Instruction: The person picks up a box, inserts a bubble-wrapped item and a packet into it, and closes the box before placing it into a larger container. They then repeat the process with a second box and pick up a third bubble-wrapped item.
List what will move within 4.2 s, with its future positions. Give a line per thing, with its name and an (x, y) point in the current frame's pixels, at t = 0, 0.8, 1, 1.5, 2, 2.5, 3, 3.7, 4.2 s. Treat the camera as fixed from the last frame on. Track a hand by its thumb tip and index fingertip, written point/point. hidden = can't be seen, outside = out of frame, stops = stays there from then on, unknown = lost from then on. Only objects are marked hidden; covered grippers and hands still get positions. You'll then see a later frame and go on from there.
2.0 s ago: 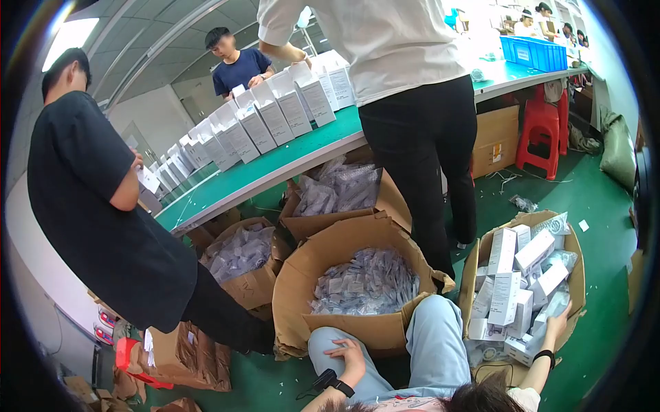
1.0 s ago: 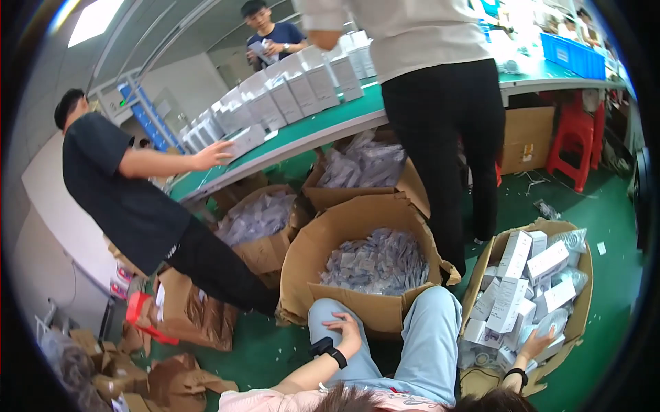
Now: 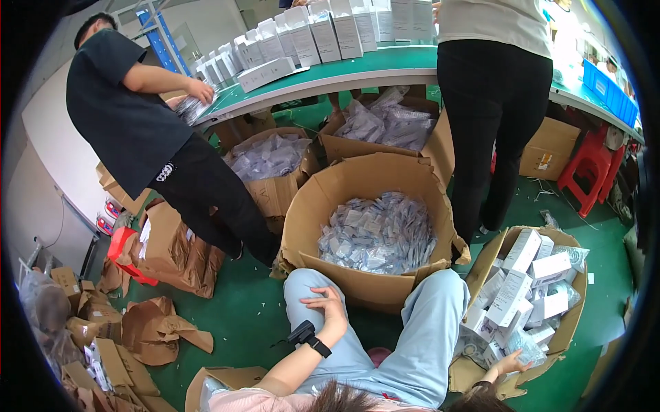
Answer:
white product box: (266, 74) (266, 74) (266, 74) (310, 66) (302, 66) (394, 166) (485, 291) (429, 295) (370, 328)
bubble-wrapped pale blue fan: (526, 348) (536, 347) (538, 343) (536, 342) (530, 341) (521, 318) (476, 331) (485, 270) (372, 324)
left hand: (316, 302)/(320, 286) (343, 218)/(348, 200) (323, 95)/(315, 80) (317, 74)/(314, 50) (305, 68)/(305, 54) (391, 206)/(365, 135) (463, 316)/(484, 265) (442, 320)/(430, 281) (371, 347)/(351, 315)
right hand: (523, 348)/(531, 361) (538, 344)/(550, 353) (538, 343)/(550, 352) (537, 343)/(552, 349) (535, 343)/(549, 348) (544, 316)/(533, 292) (497, 319)/(501, 299) (498, 278)/(521, 258) (409, 224)/(406, 222)

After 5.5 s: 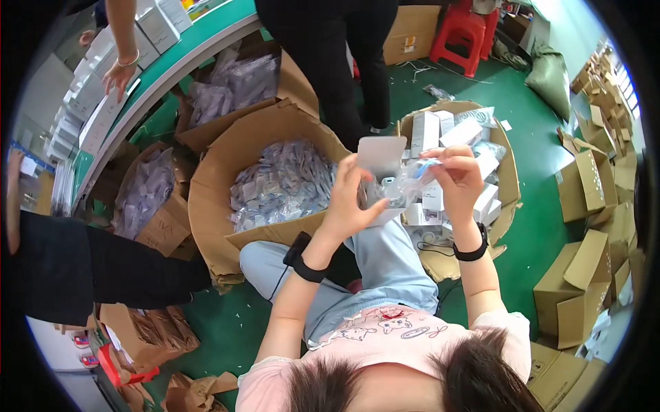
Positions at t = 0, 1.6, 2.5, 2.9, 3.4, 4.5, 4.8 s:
white product box: (382, 183) (354, 207) (383, 199) (383, 185) (381, 188) (380, 190) (387, 185)
bubble-wrapped pale blue fan: (386, 188) (372, 208) (387, 198) (388, 194) (389, 188) (388, 191) hidden
left hand: (382, 200)/(367, 179) (373, 232)/(315, 188) (388, 227)/(360, 186) (390, 214)/(369, 177) (388, 217)/(374, 180) (381, 210)/(371, 179) (381, 213)/(378, 186)
right hand: (432, 167)/(447, 161) (375, 223)/(383, 192) (389, 225)/(400, 194) (384, 219)/(378, 198) (394, 211)/(400, 188) (394, 211)/(399, 192) (394, 209)/(391, 190)

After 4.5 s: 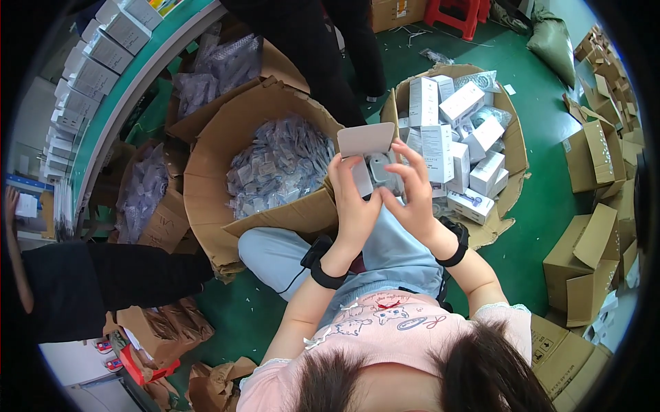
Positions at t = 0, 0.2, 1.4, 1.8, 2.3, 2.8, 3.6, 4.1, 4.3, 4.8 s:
white product box: (371, 168) (379, 162) (368, 174) (371, 174) (370, 175) (371, 173) (371, 165) (370, 166) (379, 156) (478, 128)
left hand: (375, 189)/(360, 157) (375, 192)/(369, 163) (358, 172)/(351, 153) (364, 175)/(341, 144) (358, 183)/(354, 160) (367, 195)/(371, 167) (368, 184)/(372, 160) (374, 188)/(374, 163) (382, 180)/(379, 152) (233, 168)/(215, 152)
right hand: (388, 190)/(391, 170) (388, 188)/(383, 168) (371, 209)/(378, 167) (372, 208)/(382, 167) (370, 203)/(379, 166) (369, 194)/(379, 153) (384, 180)/(381, 173) (376, 191)/(377, 180) (372, 191)/(390, 160) (486, 124)/(505, 127)

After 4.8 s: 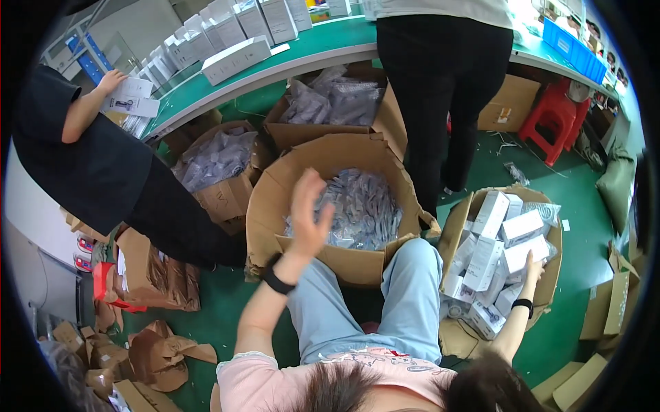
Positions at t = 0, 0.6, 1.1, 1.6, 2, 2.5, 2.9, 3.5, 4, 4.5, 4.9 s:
white product box: (526, 253) (529, 266) (527, 258) stops
white product box: (237, 60) (256, 55) (412, 251) (441, 307) (408, 300) (402, 289) (433, 258) (440, 243) (437, 236) (425, 252) (419, 253)
bubble-wrapped pale blue fan: hidden hidden (462, 312) (462, 312) (434, 309) (440, 312) (507, 295) (525, 239) (472, 225) (426, 259) (418, 260)
left hand: (330, 199)/(323, 178) (223, 65)/(222, 56) (369, 270)/(371, 243) (434, 319)/(448, 269) (403, 307)/(399, 266) (396, 300)/(389, 259) (421, 283)/(420, 250) (439, 264)/(427, 235) (439, 265)/(422, 236) (420, 279)/(407, 242) (408, 281)/(397, 235)
right hand: (534, 253)/(547, 260) (516, 271)/(525, 261) (399, 292)/(429, 244) (439, 317)/(439, 293) (428, 309)/(437, 308) (431, 311)/(442, 309) (493, 328)/(496, 303) (522, 251)/(523, 228) (463, 233)/(508, 215) (433, 282)/(467, 234) (444, 266)/(454, 223)

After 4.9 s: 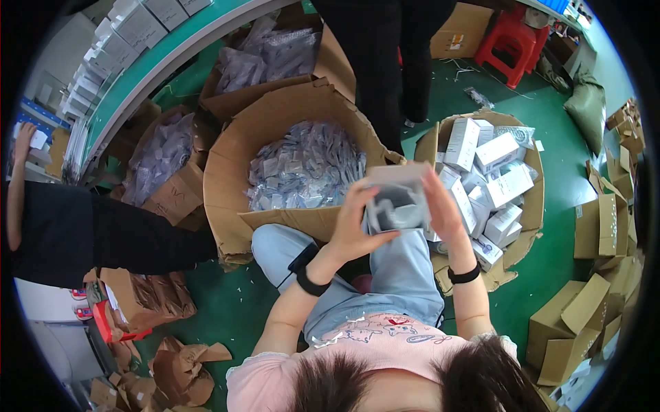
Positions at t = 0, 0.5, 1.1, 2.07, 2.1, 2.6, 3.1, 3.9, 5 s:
white product box: (397, 202) (256, 238) (266, 229) (408, 197) (407, 197) (400, 197) (399, 192) (418, 193) (407, 196)
bubble-wrapped pale blue fan: (398, 211) (248, 234) (256, 226) (413, 195) (412, 196) (406, 192) (400, 188) (422, 195) (415, 198)
small clear accessory packet: hidden hidden (337, 150) (495, 180) (492, 182) (394, 198) (391, 193) hidden hidden
left hand: (392, 235)/(368, 189) (271, 250)/(229, 235) (273, 249)/(232, 231) (404, 212)/(400, 184) (401, 208)/(397, 184) (384, 181)/(381, 176) (380, 180)/(383, 166) (401, 186)/(399, 162) (400, 193)/(397, 169)
right hand: (429, 213)/(430, 162) (354, 177)/(352, 176) (339, 151)/(341, 146) (508, 177)/(511, 166) (504, 175)/(506, 165) (400, 211)/(392, 204) (395, 236)/(398, 211) (439, 208)/(444, 192) (416, 222)/(418, 196)

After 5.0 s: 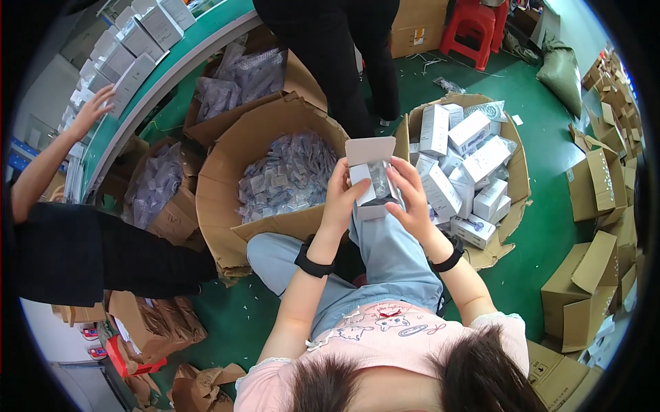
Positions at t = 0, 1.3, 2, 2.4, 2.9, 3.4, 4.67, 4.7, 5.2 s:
left hand: (367, 180)/(360, 159) (370, 180)/(357, 151) (376, 200)/(369, 174) (375, 219)/(370, 173) (359, 178)/(359, 160) (360, 173)/(359, 162) (367, 201)/(370, 174) stops
right hand: (385, 203)/(383, 178) (379, 205)/(373, 180) (373, 205)/(376, 168) (370, 208)/(375, 172) (370, 212)/(374, 177) (371, 211)/(374, 177) (381, 204)/(382, 184) (381, 204)/(381, 186) (379, 203)/(377, 198)

